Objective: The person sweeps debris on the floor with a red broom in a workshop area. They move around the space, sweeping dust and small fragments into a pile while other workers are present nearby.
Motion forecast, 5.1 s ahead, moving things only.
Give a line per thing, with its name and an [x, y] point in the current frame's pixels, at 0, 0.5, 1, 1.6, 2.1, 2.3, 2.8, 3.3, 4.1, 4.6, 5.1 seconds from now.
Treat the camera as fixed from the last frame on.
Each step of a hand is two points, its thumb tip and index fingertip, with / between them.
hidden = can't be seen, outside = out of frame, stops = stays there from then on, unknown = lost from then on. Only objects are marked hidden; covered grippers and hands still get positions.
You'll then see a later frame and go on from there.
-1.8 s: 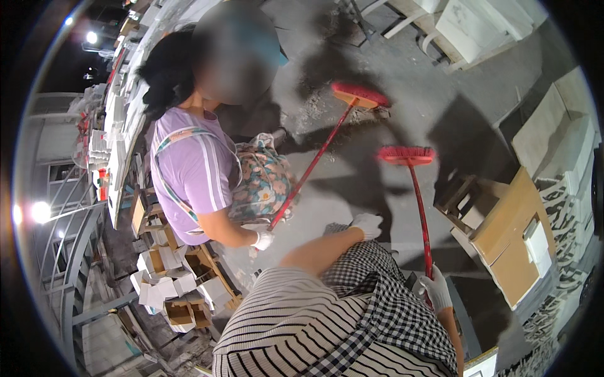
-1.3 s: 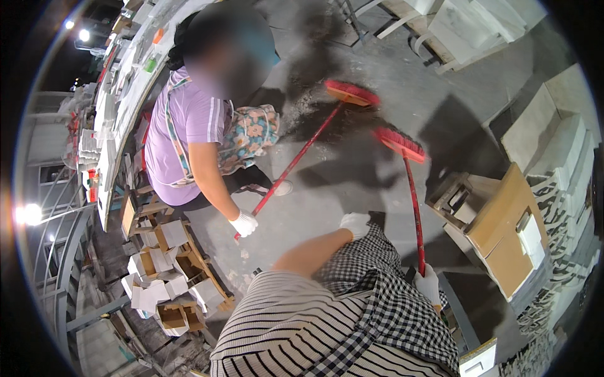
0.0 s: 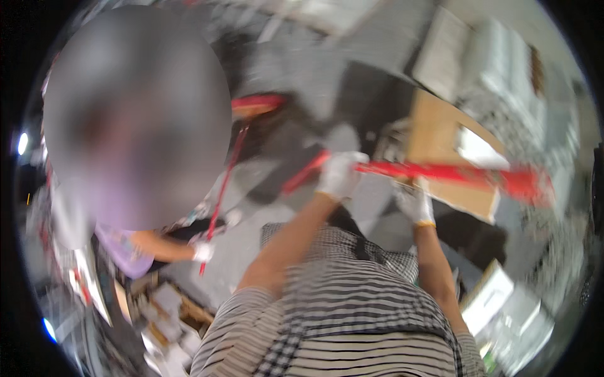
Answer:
red broom: [342, 168] [300, 154] [298, 168] [295, 178] [295, 184] [294, 195] [276, 216] [255, 259] [246, 320] [238, 345] [247, 346]
wooden stool with cardboard-covered top: [464, 162] [461, 165] [468, 169] [473, 170] [469, 169] [460, 168] [442, 193] [406, 217] [363, 272] [348, 298] [339, 314]
left hand: [361, 165]/[361, 163] [318, 152]/[316, 142] [313, 165]/[314, 157] [309, 177]/[309, 170] [312, 182]/[313, 173] [311, 193]/[311, 188] [288, 216]/[292, 206] [270, 257]/[272, 247] [258, 323]/[259, 317] [249, 349]/[251, 347] [256, 351]/[258, 348]
right hand: [420, 180]/[409, 174] [415, 170]/[398, 167] [417, 171]/[411, 171] [384, 163]/[378, 167] [409, 169]/[400, 162] [402, 168]/[397, 165] [378, 226]/[374, 216] [340, 272]/[340, 260] [322, 338]/[325, 330] [304, 357]/[307, 348] [302, 370]/[304, 364]

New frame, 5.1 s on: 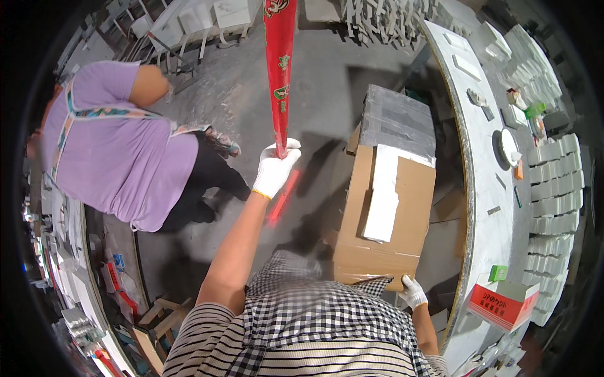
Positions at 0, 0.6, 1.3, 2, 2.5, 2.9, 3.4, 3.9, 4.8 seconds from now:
red broom: [282, 155] [329, 156] [351, 72] [387, 17] [404, 17] [396, 18] [387, 8] [437, 49] [404, 43]
wooden stool with cardboard-covered top: [389, 190] [405, 199] [405, 199] [405, 199] hidden hidden hidden hidden hidden
left hand: [298, 153]/[298, 148] [336, 165]/[338, 163] [342, 94]/[352, 83] [370, 21]/[379, 12] [390, 15]/[393, 11] [378, 0]/[379, 0] outside [414, 36]/[417, 34] [371, 6]/[372, 7]
right hand: [405, 277]/[402, 274] [416, 180]/[394, 179] [357, 95]/[357, 99] [381, 31]/[382, 32] [399, 25]/[401, 27] [386, 33]/[386, 35] [377, 14]/[377, 17] [435, 64]/[437, 66] [396, 63]/[400, 64]

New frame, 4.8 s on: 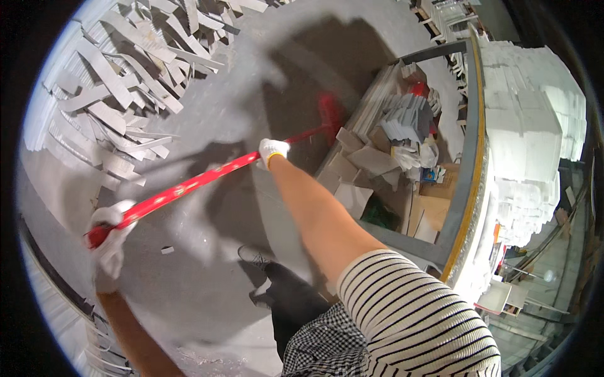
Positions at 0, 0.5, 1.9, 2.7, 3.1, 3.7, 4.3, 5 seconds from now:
red broom: [264, 154] [194, 204] [235, 241] outside outside outside outside outside
right hand: [259, 165]/[266, 158] [178, 195]/[207, 190] [226, 228]/[227, 224] [228, 351]/[230, 341] [219, 362]/[219, 358] outside outside outside

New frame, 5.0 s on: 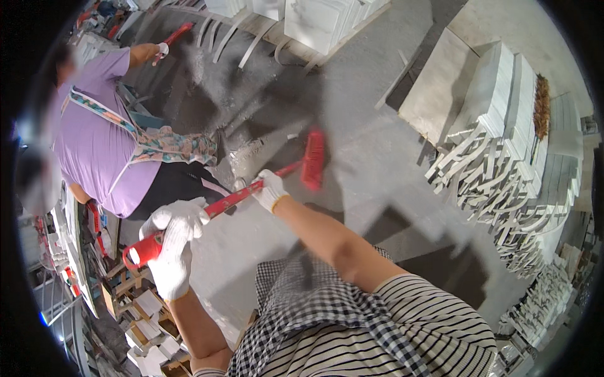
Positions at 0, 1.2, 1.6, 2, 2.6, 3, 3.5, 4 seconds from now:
red broom: [262, 183] [381, 50] [354, 92] [337, 155] [310, 138] [325, 146] [316, 171] [298, 191]
left hand: [185, 225]/[187, 230] [379, 82]/[367, 78] [373, 184]/[360, 177] [383, 269]/[374, 267] [338, 216]/[331, 212] [371, 248]/[361, 246] [311, 258]/[307, 255] [292, 320]/[282, 309]
right hand: [259, 172]/[264, 174] [371, 58]/[372, 59] [349, 115]/[356, 109] [334, 178]/[336, 170] [308, 143]/[308, 133] [326, 161]/[328, 149] [316, 170]/[319, 172] [294, 182]/[297, 186]

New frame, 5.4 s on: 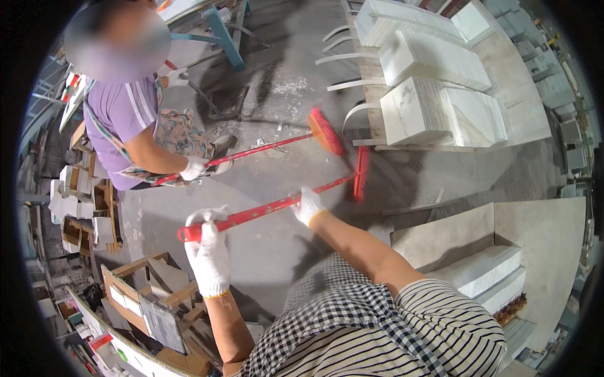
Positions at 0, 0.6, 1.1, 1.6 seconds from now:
red broom: [298, 198] [339, 199] [387, 230] [377, 233]
left hand: [214, 225]/[211, 217] [253, 274]/[240, 256] [257, 279]/[258, 283] [268, 281]/[269, 282]
right hand: [299, 192]/[296, 192] [332, 185]/[332, 192] [382, 222]/[387, 225] [370, 228]/[374, 232]

